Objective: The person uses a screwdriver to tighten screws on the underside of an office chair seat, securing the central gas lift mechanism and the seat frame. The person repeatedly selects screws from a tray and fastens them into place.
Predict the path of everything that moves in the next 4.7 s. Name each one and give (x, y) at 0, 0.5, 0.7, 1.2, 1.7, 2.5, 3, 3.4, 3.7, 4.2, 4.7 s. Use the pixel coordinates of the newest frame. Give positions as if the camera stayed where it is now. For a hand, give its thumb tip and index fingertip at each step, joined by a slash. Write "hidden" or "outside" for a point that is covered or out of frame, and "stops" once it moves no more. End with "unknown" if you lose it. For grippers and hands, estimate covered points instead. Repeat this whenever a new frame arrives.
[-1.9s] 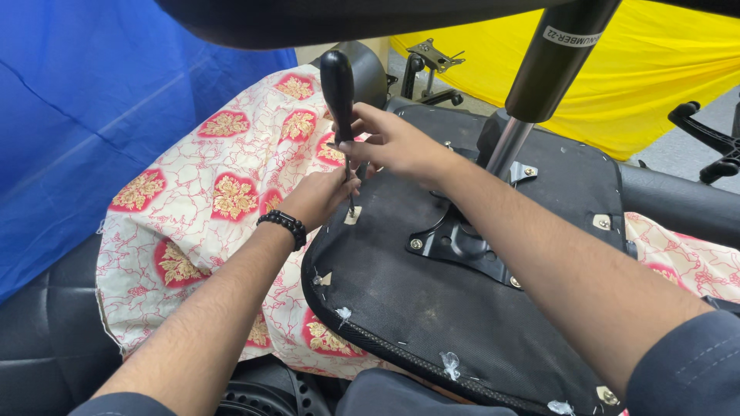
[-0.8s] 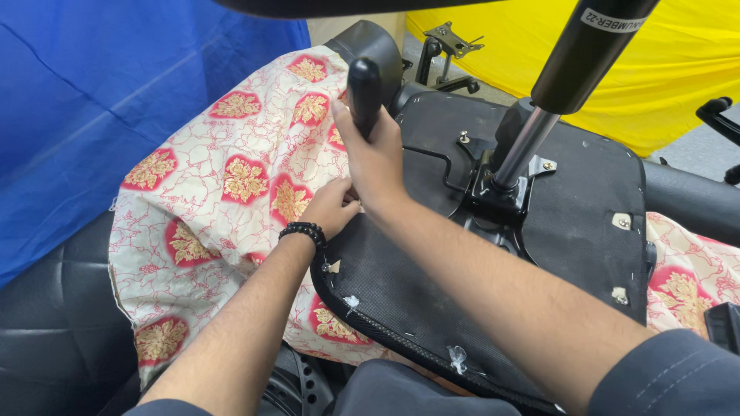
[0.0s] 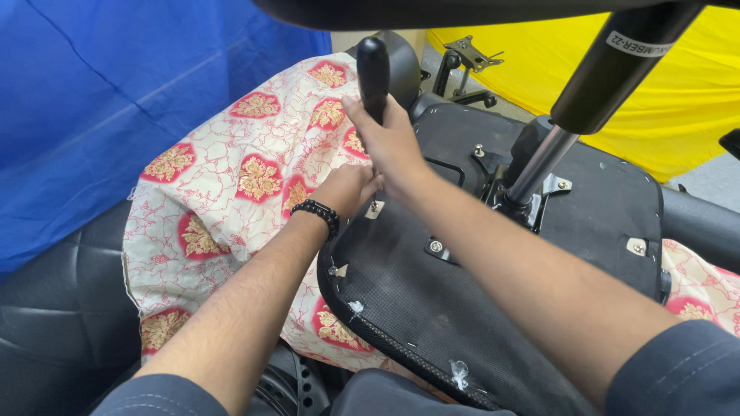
long black-handled screwdriver: (375, 118) (390, 103) (383, 110) (393, 102) (382, 123) (385, 120) (381, 121) (376, 120) (373, 124) (380, 122) (385, 123)
left hand: (380, 180)/(372, 185) (385, 179)/(379, 181) (383, 179)/(378, 184) (389, 181)/(383, 181) (386, 180)/(381, 185) (383, 184)/(377, 186) (382, 185)/(374, 182) (381, 181)/(372, 189) (382, 183)/(375, 191) (374, 203)/(368, 198) (377, 209)/(369, 200)
right hand: (340, 100)/(347, 103) (361, 88)/(365, 101) (353, 82)/(358, 87) (367, 85)/(371, 104) (353, 98)/(362, 96) (366, 132)/(369, 119) (370, 125)/(374, 101) (365, 125)/(357, 107) (351, 128)/(360, 108) (365, 126)/(365, 111) (369, 130)/(369, 118)

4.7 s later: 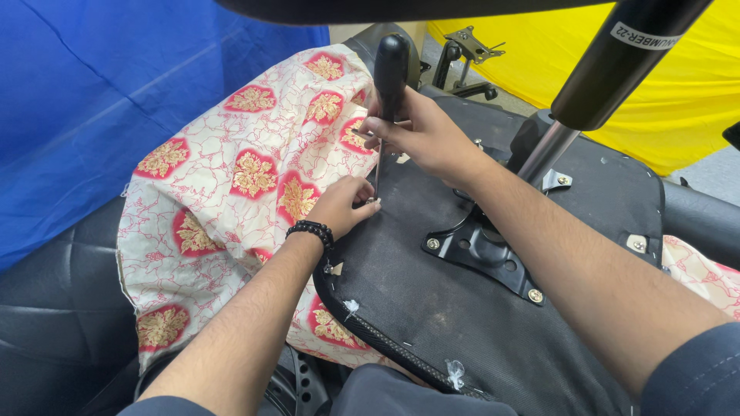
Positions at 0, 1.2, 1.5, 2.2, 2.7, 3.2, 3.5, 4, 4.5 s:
long black-handled screwdriver: (385, 120) (453, 168) (596, 227) (694, 387) (708, 361) (708, 361) (708, 361) (708, 361) (665, 351)
small metal screw: hidden hidden hidden hidden hidden hidden hidden outside (437, 213)
left hand: (377, 206)/(369, 196) (416, 212)/(409, 203) (490, 266)/(467, 264) (711, 414)/(706, 404) outside outside outside outside/(701, 412) (438, 223)/(434, 217)
right hand: (369, 127)/(368, 114) (437, 169)/(436, 155) (603, 206)/(599, 185) (681, 347)/(708, 347) outside outside outside outside/(728, 404) (652, 349)/(684, 350)

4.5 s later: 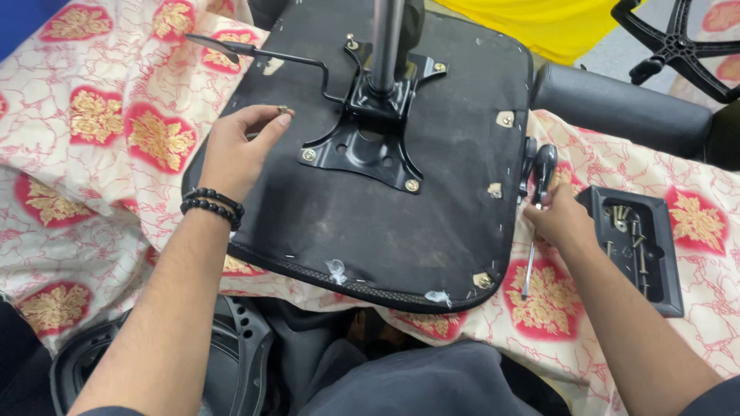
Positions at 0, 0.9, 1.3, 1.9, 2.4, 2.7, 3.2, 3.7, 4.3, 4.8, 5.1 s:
long black-handled screwdriver: (538, 210) (515, 205) (448, 149) (427, 134) (417, 136) (405, 139) (407, 161) stops
small metal screw: (284, 111) (244, 81) (246, 56) (249, 13) hidden hidden hidden hidden hidden hidden hidden
left hand: (285, 121)/(287, 117) (249, 90)/(241, 87) (220, 64)/(213, 64) (252, 23)/(248, 14) (256, 70)/(251, 71) (261, 70)/(242, 67) (266, 69)/(255, 76) (268, 71)/(257, 71) (266, 73)/(264, 82) stops
right hand: (527, 211)/(552, 205) (523, 188)/(525, 191) (452, 151)/(461, 137) (430, 134)/(432, 120) (419, 136)/(420, 123) (413, 138)/(414, 128) (433, 153)/(420, 152) stops

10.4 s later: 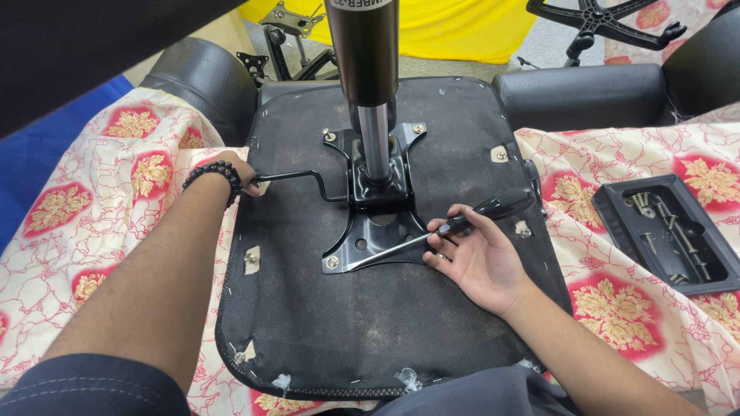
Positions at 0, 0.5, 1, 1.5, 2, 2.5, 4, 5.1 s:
long black-handled screwdriver: (444, 228) (444, 228) (442, 228) (357, 139) (279, 101) (277, 92) (255, 98) (255, 123)
left hand: (255, 174)/(246, 186) (255, 182)/(247, 182) (256, 183)/(248, 185) (239, 163)/(246, 174) (242, 160)/(257, 166) (247, 159)/(263, 167) (248, 156)/(262, 166) (264, 139)/(257, 139)
right hand: (471, 211)/(454, 214) (470, 210)/(455, 213) (466, 212)/(450, 213) (352, 139)/(337, 133) (264, 87)/(267, 91) (260, 80)/(266, 85) (240, 79)/(243, 85) (230, 90)/(227, 93)

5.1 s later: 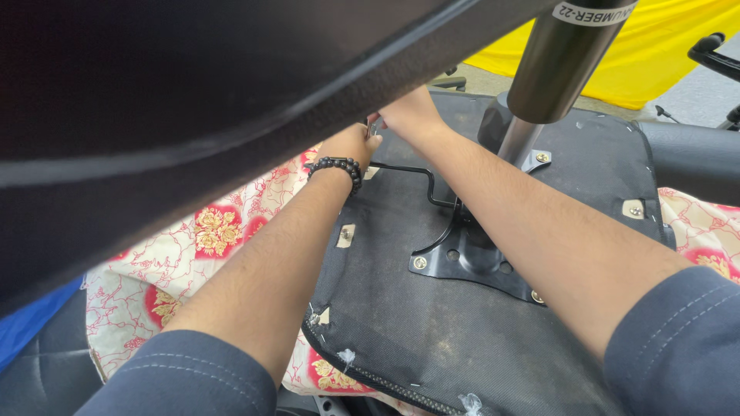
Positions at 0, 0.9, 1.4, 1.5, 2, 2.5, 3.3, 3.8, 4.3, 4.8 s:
long black-handled screwdriver: (373, 122) hidden hidden hidden hidden hidden (369, 91) (370, 88) (369, 84) (364, 86)
left hand: (375, 138)/(367, 136) (368, 147)/(361, 144) (369, 147)/(365, 112) (368, 146)/(359, 107) (365, 148)/(355, 112) (370, 144)/(359, 112) (372, 134)/(365, 129) (375, 133)/(369, 142) (377, 137)/(366, 139) (373, 137)/(365, 134)
right hand: (365, 89)/(360, 90) (366, 98)/(362, 104) (366, 103)/(361, 102) (365, 102)/(357, 104) (361, 116)/(356, 104) (375, 123)/(369, 108) (375, 77)/(360, 83) (372, 86)/(366, 66) (371, 88)/(361, 75) (363, 95)/(354, 77)

